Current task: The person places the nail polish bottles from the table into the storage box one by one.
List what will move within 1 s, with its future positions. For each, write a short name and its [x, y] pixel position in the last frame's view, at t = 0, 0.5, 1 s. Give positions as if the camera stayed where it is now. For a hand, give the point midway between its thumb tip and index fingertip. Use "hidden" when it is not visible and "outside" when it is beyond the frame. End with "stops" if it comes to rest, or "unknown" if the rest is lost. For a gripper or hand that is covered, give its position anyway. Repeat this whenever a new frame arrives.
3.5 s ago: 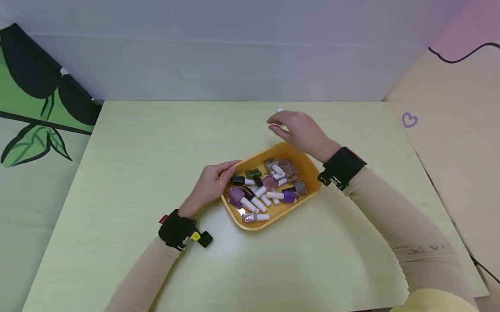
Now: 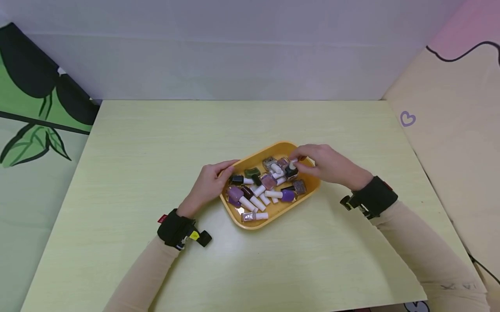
dark nail polish bottle with white cap: [292, 170] [295, 182] [290, 184]
right hand: [285, 164] [281, 176] [276, 177]

